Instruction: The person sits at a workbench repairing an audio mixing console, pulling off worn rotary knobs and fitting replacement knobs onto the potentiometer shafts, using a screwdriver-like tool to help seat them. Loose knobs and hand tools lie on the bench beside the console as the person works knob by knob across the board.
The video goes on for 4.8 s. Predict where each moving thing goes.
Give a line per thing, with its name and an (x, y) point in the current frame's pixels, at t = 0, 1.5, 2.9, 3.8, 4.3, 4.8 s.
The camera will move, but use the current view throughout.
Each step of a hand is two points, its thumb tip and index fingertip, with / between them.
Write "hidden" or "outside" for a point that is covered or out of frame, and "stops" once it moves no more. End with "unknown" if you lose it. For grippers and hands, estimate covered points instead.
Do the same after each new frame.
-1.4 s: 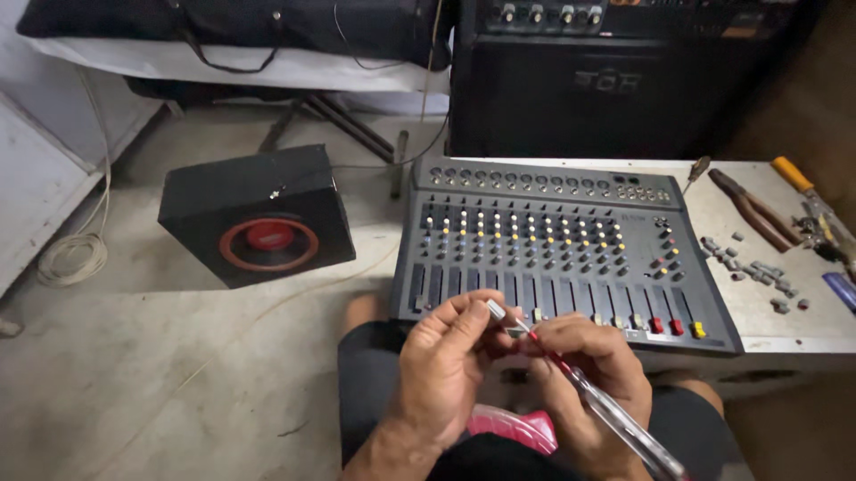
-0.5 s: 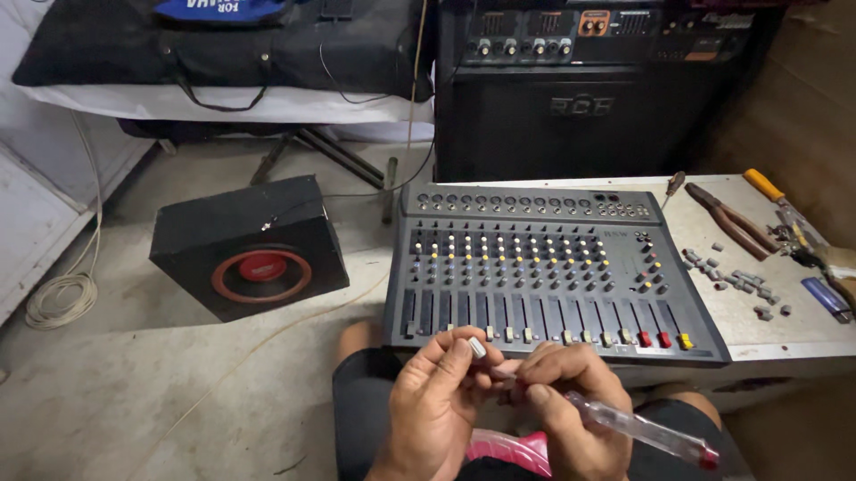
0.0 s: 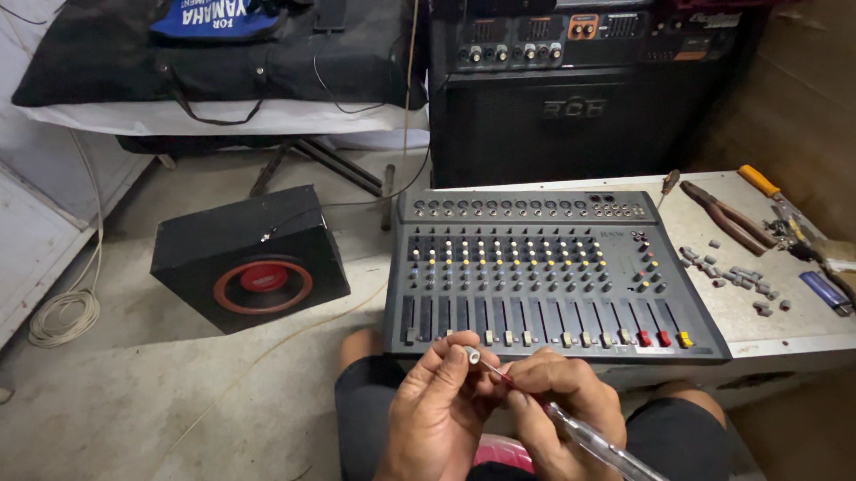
clear tester screwdriver with red cap: (583, 433) (555, 410) (554, 384) (529, 384) (568, 348) (530, 377)
small grey rotary knob: (472, 355) (475, 356) hidden (454, 347) (445, 346) (444, 340)
left hand: (451, 352)/(471, 341) (460, 352)/(470, 347) (457, 335)/(466, 337) (435, 338)/(447, 338) (430, 338)/(442, 339) (424, 334)/(441, 331)
right hand: (514, 393)/(521, 381) (488, 375)/(497, 364) (493, 358)/(496, 349) (469, 356)/(470, 351) (512, 337)/(505, 345) (481, 337)/(476, 324)

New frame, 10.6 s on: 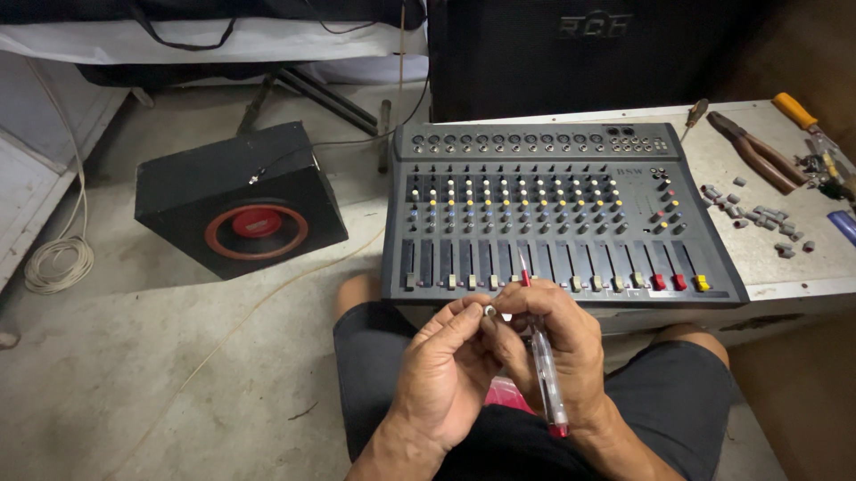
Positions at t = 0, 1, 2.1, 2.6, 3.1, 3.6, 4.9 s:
clear tester screwdriver with red cap: (542, 354) (608, 354) (571, 342) (620, 330) (546, 354) stops
small grey rotary knob: (490, 311) (476, 305) (484, 311) (472, 305) stops
left hand: (469, 309)/(482, 303) (454, 302)/(471, 297) (469, 310)/(484, 301) (457, 306)/(464, 299) (456, 304)/(471, 291) (462, 308)/(468, 298) (463, 309)/(475, 297)
right hand: (487, 321)/(506, 306) (527, 327)/(537, 321) (501, 326)/(509, 321) (544, 307)/(540, 293) (494, 317)/(504, 296) (478, 324)/(497, 297) (483, 326)/(500, 304)

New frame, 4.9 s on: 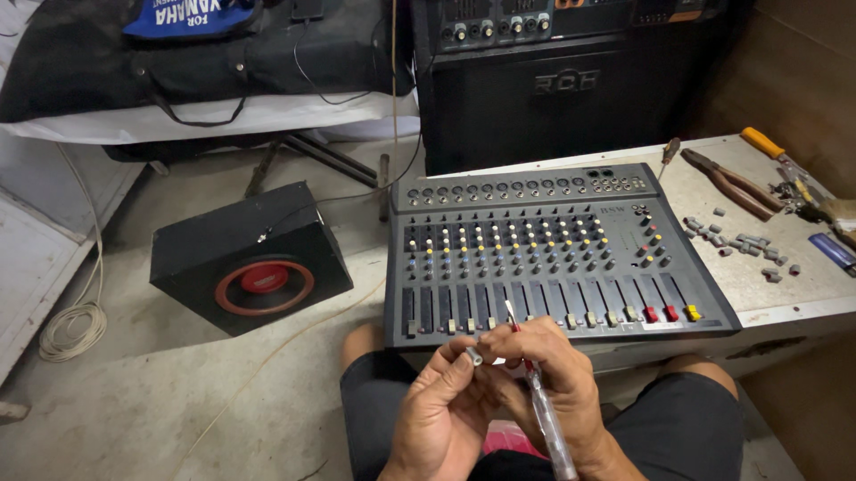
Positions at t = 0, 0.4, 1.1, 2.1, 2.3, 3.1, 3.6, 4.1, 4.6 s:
clear tester screwdriver with red cap: (540, 401) (540, 405) (519, 290) (503, 281) (502, 281) (506, 284) (509, 285) (511, 286) (524, 294)
small grey rotary knob: (473, 355) (479, 362) hidden hidden hidden hidden (422, 236) stops
left hand: (462, 356)/(473, 343) (459, 362)/(470, 354) (426, 233)/(422, 228) (425, 230)/(427, 226) (426, 230)/(428, 227) (428, 233)/(427, 229) (435, 232)/(429, 237) (413, 223)/(416, 232) (421, 249)/(412, 247)
right hand: (482, 371)/(495, 348) (487, 372)/(493, 357) (492, 268)/(496, 261) (482, 261)/(481, 254) (481, 260)/(480, 253) (485, 263)/(484, 256) (486, 264)/(485, 257) (487, 264)/(488, 260) (498, 273)/(500, 268)

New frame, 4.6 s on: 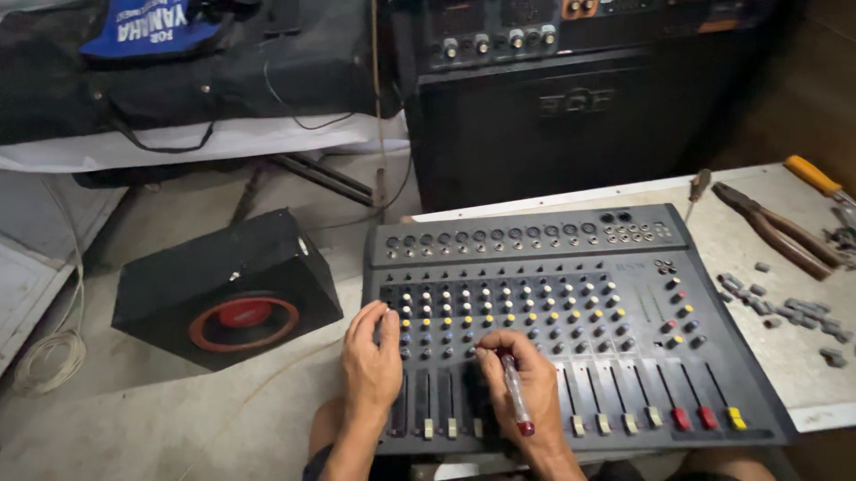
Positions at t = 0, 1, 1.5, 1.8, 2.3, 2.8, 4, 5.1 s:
clear tester screwdriver with red cap: (512, 382) (800, 439) (846, 382) (830, 350) (809, 337) (850, 383) (676, 424) (524, 476)
small grey rotary knob: hidden hidden hidden hidden hidden (825, 348) (624, 363) (469, 408)
left hand: (388, 315)/(381, 307) (720, 433)/(701, 374) (816, 408)/(803, 360) (807, 374)/(795, 338) (818, 383)/(784, 346) (818, 381)/(816, 346) (628, 375)/(630, 352) (471, 419)/(462, 392)
right hand: (481, 352)/(483, 345) (790, 387)/(786, 378) (840, 360)/outside (829, 338)/(837, 321) (811, 330)/(810, 319) (824, 351)/(849, 347) (638, 376)/(645, 371) (486, 429)/(483, 400)

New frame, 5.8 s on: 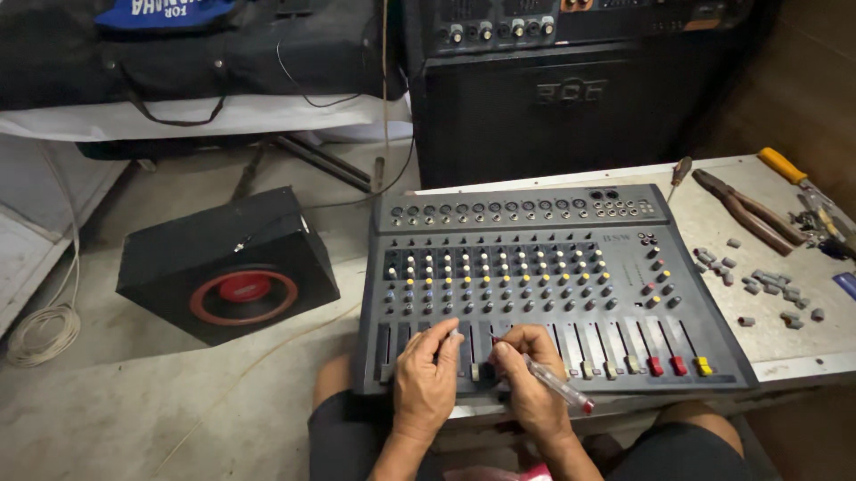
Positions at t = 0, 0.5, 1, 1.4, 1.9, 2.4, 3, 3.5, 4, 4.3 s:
clear tester screwdriver with red cap: (546, 377) (534, 380) (531, 377) (527, 371) (528, 373) (520, 377) (523, 376) (523, 377) (523, 383) (538, 395)
small grey rotary knob: (455, 334) (456, 336) (456, 336) (455, 336) (457, 338) (461, 339) (459, 339) (462, 340) (457, 340) (427, 336)
left hand: (455, 336)/(452, 323) (457, 343)/(453, 325) (460, 343)/(453, 329) (455, 339)/(457, 326) (453, 342)/(461, 325) (463, 346)/(461, 326) (458, 341)/(460, 323) (459, 342)/(461, 325) (452, 341)/(458, 331) (416, 338)/(429, 328)
right hand: (502, 347)/(504, 343) (499, 360)/(487, 343) (498, 359)/(497, 352) (497, 361)/(497, 352) (498, 364)/(493, 353) (493, 365)/(490, 356) (496, 365)/(491, 356) (495, 366)/(492, 356) (491, 373)/(489, 360) (498, 383)/(500, 366)

